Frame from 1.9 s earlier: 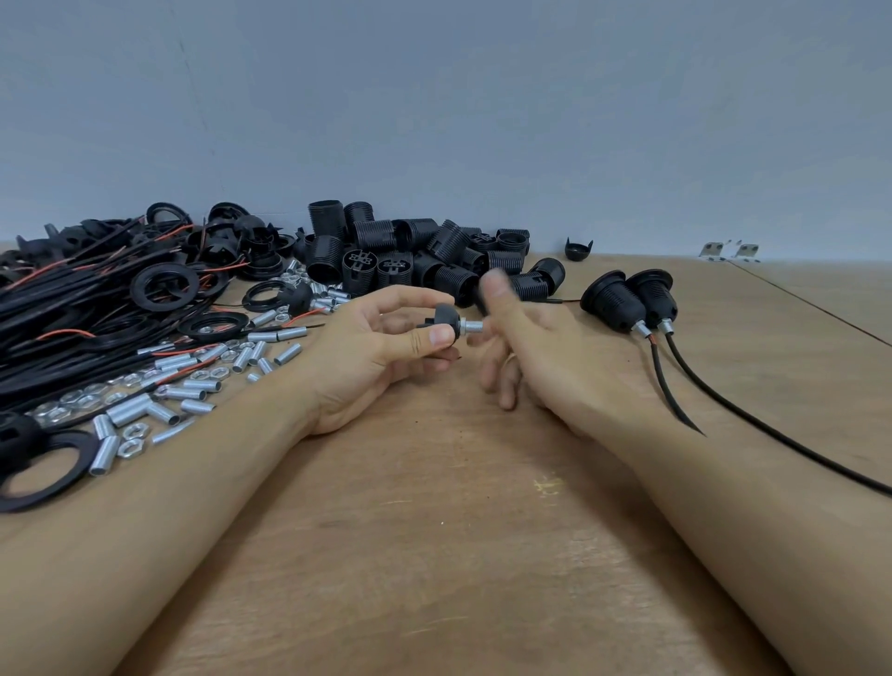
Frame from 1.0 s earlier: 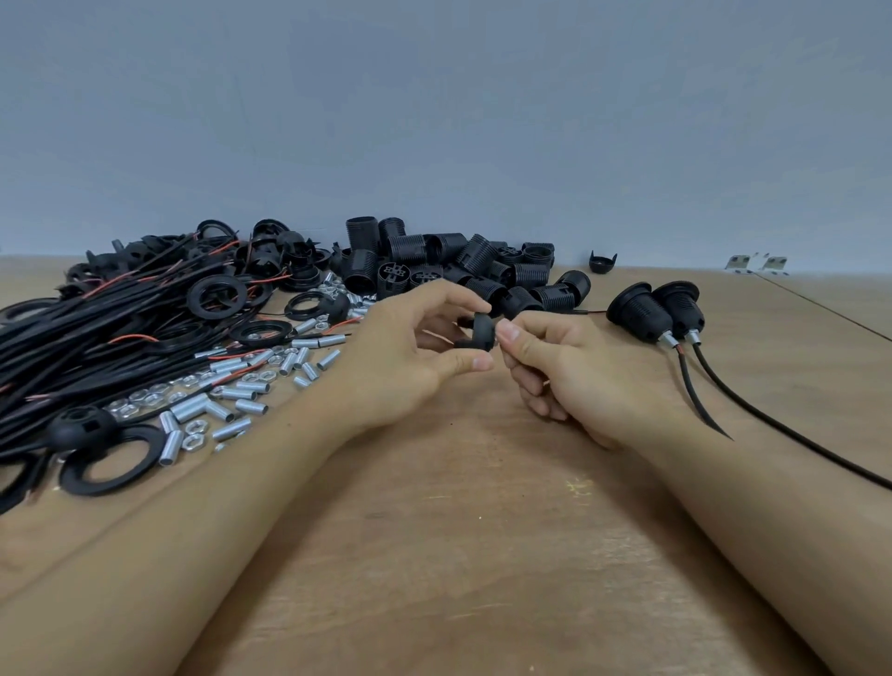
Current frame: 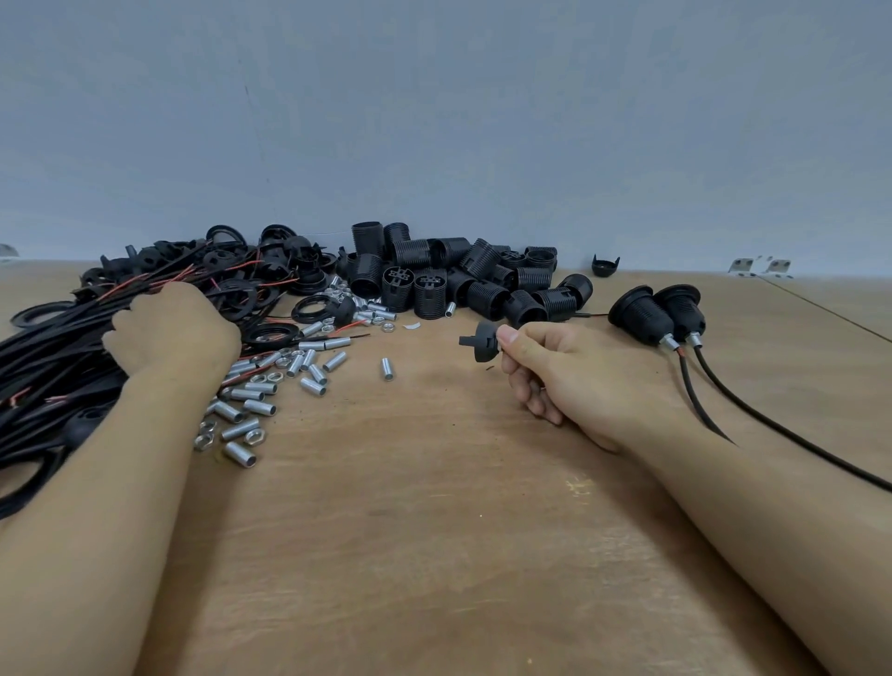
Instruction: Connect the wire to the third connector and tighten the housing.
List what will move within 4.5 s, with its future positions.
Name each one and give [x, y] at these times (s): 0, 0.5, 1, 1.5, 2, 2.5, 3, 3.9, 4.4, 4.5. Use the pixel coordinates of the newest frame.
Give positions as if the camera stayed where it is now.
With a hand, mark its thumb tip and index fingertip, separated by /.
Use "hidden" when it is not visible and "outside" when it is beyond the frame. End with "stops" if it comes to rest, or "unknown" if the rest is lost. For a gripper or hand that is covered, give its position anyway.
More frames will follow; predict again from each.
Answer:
black socket cap with metal threaded tube: [484, 342] [481, 334] [495, 335] [460, 290] [419, 293] [419, 291] [422, 319] [439, 331] [450, 331] [451, 330]
black cable with red and black wires: hidden [445, 286] [525, 331] [525, 295] [508, 374] [522, 295] [481, 338] [480, 350] [492, 349] [491, 345]
left hand: [201, 335]/[164, 320] [413, 272]/[422, 272] [475, 334]/[512, 309] [448, 298]/[469, 278] [430, 304]/[424, 273] [417, 255]/[433, 278] [412, 259]/[455, 299] [436, 272]/[486, 328] [452, 272]/[503, 331] [450, 270]/[490, 329]
right hand: [499, 326]/[503, 370] [496, 330]/[489, 356] [499, 330]/[484, 355] [544, 325]/[528, 316] [474, 382]/[472, 371] [536, 300]/[527, 309] [499, 337]/[481, 334] [496, 352]/[486, 370] [504, 338]/[500, 370] [507, 338]/[499, 368]

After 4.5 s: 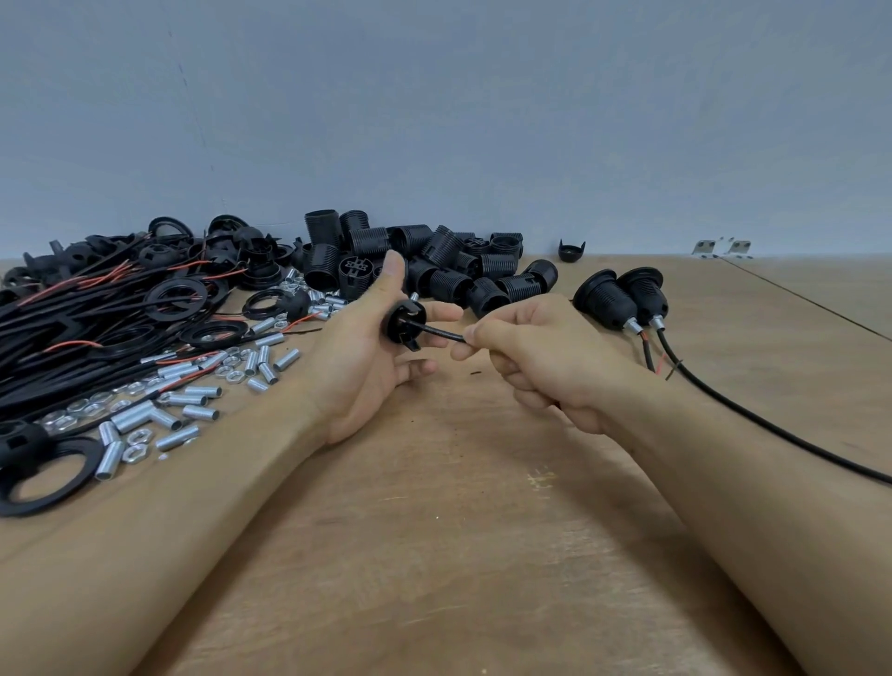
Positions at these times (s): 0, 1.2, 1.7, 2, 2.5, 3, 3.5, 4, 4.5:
black socket cap with metal threaded tube: [404, 322] [457, 343] [586, 256] [583, 288] [566, 324] [548, 362] [529, 401] stops
black cable with red and black wires: [449, 336] [413, 304] [544, 281] [537, 321] [484, 333] [446, 353] [498, 364] [508, 350] [521, 347]
black threaded socket body: [355, 276] [355, 276] [355, 276] [355, 276] [355, 276] [355, 276] [355, 276] [355, 276] [407, 312]
left hand: [401, 258]/[445, 319] [377, 248]/[395, 264] [494, 336]/[506, 361] [447, 307]/[449, 339] [427, 287]/[420, 323] [415, 323]/[400, 352] [376, 338]/[355, 312] [380, 309]/[350, 250] [411, 333]/[414, 281]
right hand: [464, 328]/[458, 360] [424, 356]/[461, 379] [562, 225]/[543, 260] [550, 280]/[563, 293] [447, 339]/[468, 370] [452, 353]/[468, 368] [479, 320]/[474, 306] [475, 297]/[452, 312] [483, 288]/[464, 294]

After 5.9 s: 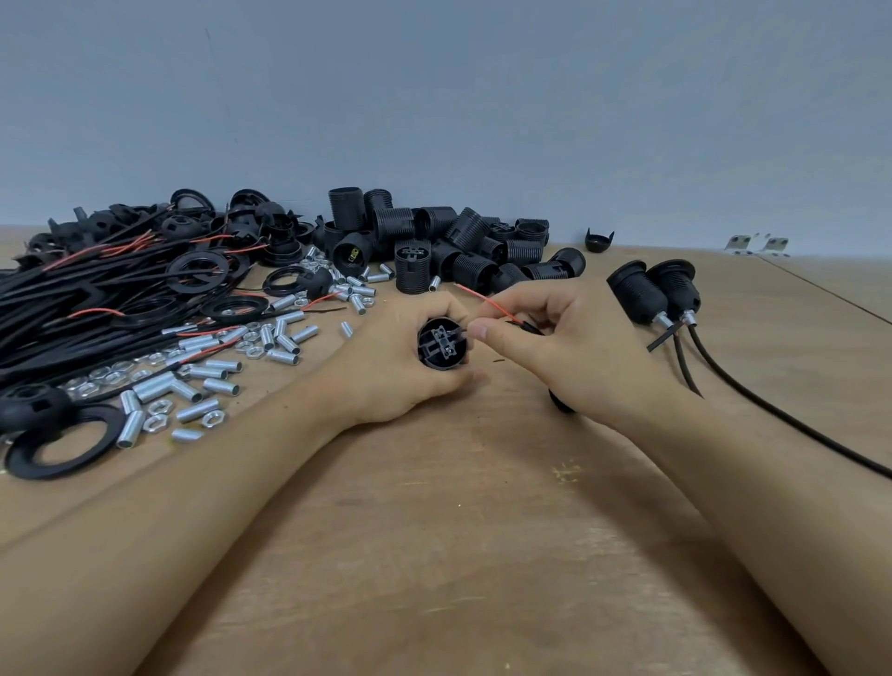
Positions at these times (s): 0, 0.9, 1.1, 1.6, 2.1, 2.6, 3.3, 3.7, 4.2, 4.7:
black socket cap with metal threaded tube: [560, 401] hidden hidden hidden hidden hidden hidden hidden [592, 395] [570, 385]
black cable with red and black wires: [530, 328] [534, 330] [532, 331] [531, 340] [536, 355] [485, 327] [528, 345] [519, 363] [537, 377] [515, 353]
black threaded socket body: [442, 343] [450, 351] [457, 352] [452, 352] [453, 366] [449, 345] [442, 346] [440, 354] [429, 344] [414, 330]
left hand: [476, 377]/[471, 344] [493, 379]/[484, 349] [492, 370]/[497, 347] [493, 371]/[481, 365] [483, 389]/[478, 376] [492, 372]/[470, 307] [470, 367]/[453, 320] [465, 372]/[452, 334] [458, 366]/[435, 321] [445, 350]/[420, 308]
right hand: [475, 324]/[472, 332] [476, 333]/[482, 344] [480, 334]/[480, 345] [468, 333]/[471, 341] [466, 345]/[472, 353] [483, 301]/[460, 267] [474, 343]/[475, 348] [460, 356]/[463, 360] [545, 302]/[537, 303] [563, 421]/[529, 379]

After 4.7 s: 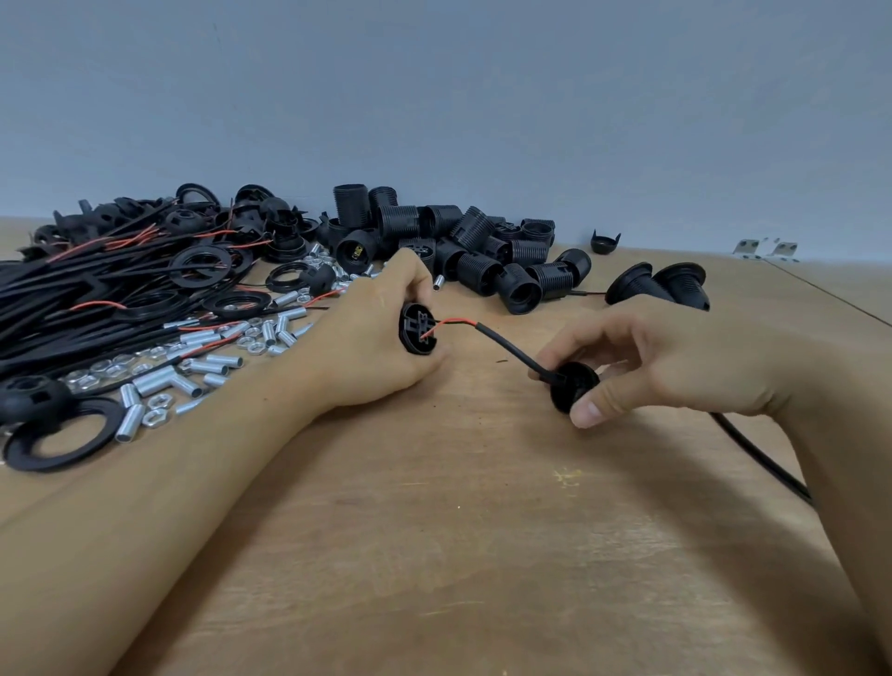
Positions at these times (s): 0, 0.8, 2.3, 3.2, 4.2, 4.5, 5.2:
black socket cap with metal threaded tube: [574, 387] [548, 334] [514, 332] [528, 336] [529, 342] [521, 332] [502, 320]
black cable with red and black wires: [519, 354] [498, 319] [689, 335] [575, 381] [584, 381] [589, 381] [562, 376]
black threaded socket body: [417, 329] [393, 323] [464, 349] [476, 324] [481, 333] [473, 328] [455, 312]
left hand: [447, 350]/[424, 307] [443, 336]/[435, 324] [456, 360]/[483, 331] [480, 327]/[502, 300] [480, 323]/[508, 300] [469, 295]/[503, 295] [422, 246]/[458, 279]
right hand: [566, 424]/[532, 380] [512, 367]/[504, 315] [469, 365]/[473, 310] [508, 369]/[482, 336] [508, 353]/[488, 304] [519, 324]/[487, 296] [508, 280]/[466, 292]

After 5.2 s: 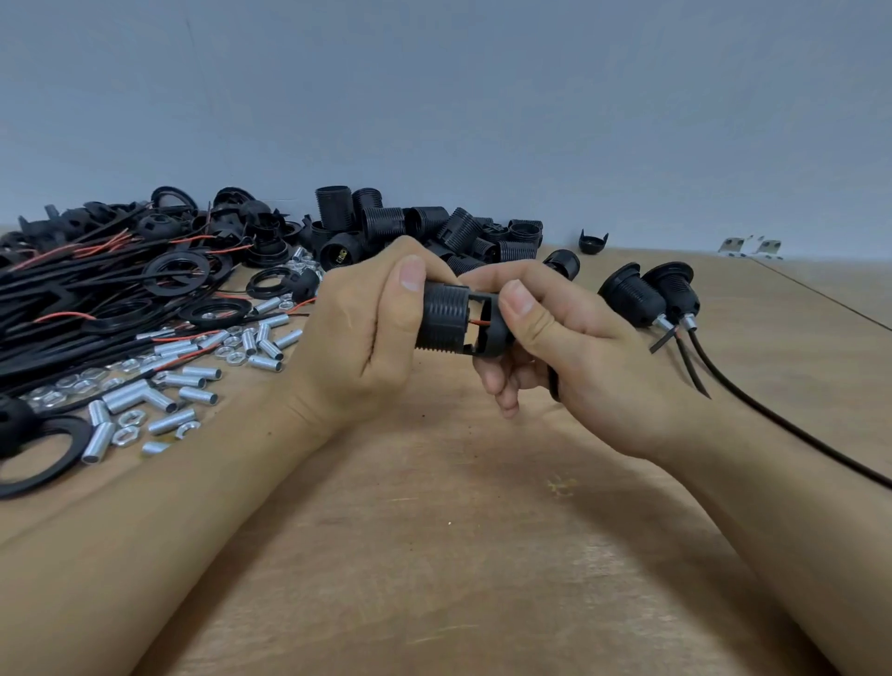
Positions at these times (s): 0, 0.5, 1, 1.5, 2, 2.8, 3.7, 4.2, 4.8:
black socket cap with metal threaded tube: [491, 326] [485, 332] [498, 341] [506, 349] [515, 343] [488, 334] [528, 293] [497, 311] [499, 308]
black cable with red and black wires: [553, 383] [657, 350] [560, 410] [632, 346] [644, 356] [651, 355] [579, 390] [564, 408] [550, 333]
black threaded socket body: [442, 318] [447, 328] [439, 340] [471, 349] [484, 345] [449, 334] [490, 283] [458, 298] [454, 301]
black plastic shade ring: [269, 283] [269, 283] [269, 283] [269, 283] [269, 283] hidden [455, 289] [411, 291] [417, 301]
left hand: [406, 251]/[445, 284] [405, 246]/[438, 244] [450, 272]/[467, 334] [425, 287]/[495, 318] [438, 312]/[472, 320] [282, 294]/[286, 271] [451, 288]/[459, 248] [408, 273]/[447, 266] [411, 242]/[462, 266]
right hand: [496, 284]/[453, 298] [491, 303]/[450, 299] [489, 280]/[462, 341] [514, 291]/[515, 346] [526, 280]/[523, 339] [474, 292]/[476, 323] [528, 266]/[505, 296] [490, 286]/[475, 279] [476, 333]/[465, 262]

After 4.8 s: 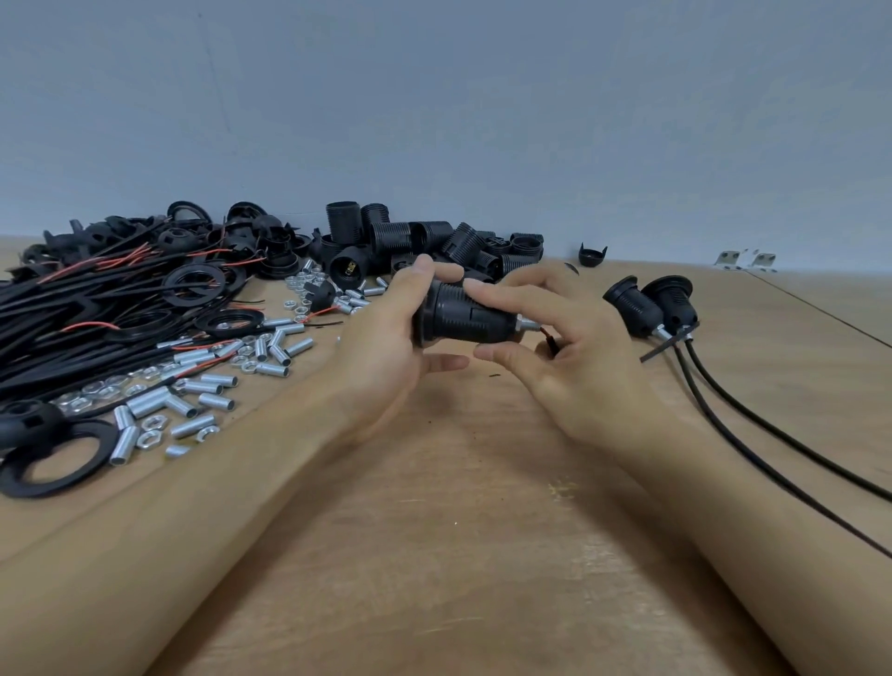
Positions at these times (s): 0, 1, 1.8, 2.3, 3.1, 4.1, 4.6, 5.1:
black socket cap with metal threaded tube: [502, 321] [510, 315] [527, 301] [522, 306] [520, 311] [685, 244] [685, 281] [685, 318]
black cable with red and black wires: [551, 344] [673, 349] [686, 344] [685, 349] [680, 349] [866, 411] [879, 433] [879, 433]
black threaded socket body: [460, 314] [469, 311] [486, 297] [483, 301] [486, 312] [660, 237] [669, 269] [678, 300]
black plastic shade ring: [425, 314] [435, 310] [458, 296] [456, 299] [462, 319] [639, 237] [656, 262] [673, 287]
left hand: [419, 258]/[467, 280] [430, 311]/[471, 248] [444, 285]/[456, 260] [415, 240]/[441, 238] [403, 230]/[452, 236] [475, 356]/[492, 333] [414, 340]/[414, 329] [311, 318]/[309, 325]
right hand: [480, 343]/[470, 277] [488, 329]/[483, 289] [500, 318]/[504, 266] [499, 319]/[499, 275] [503, 319]/[491, 279] [680, 251]/[685, 205] [633, 273]/[662, 259] [540, 299]/[536, 295]

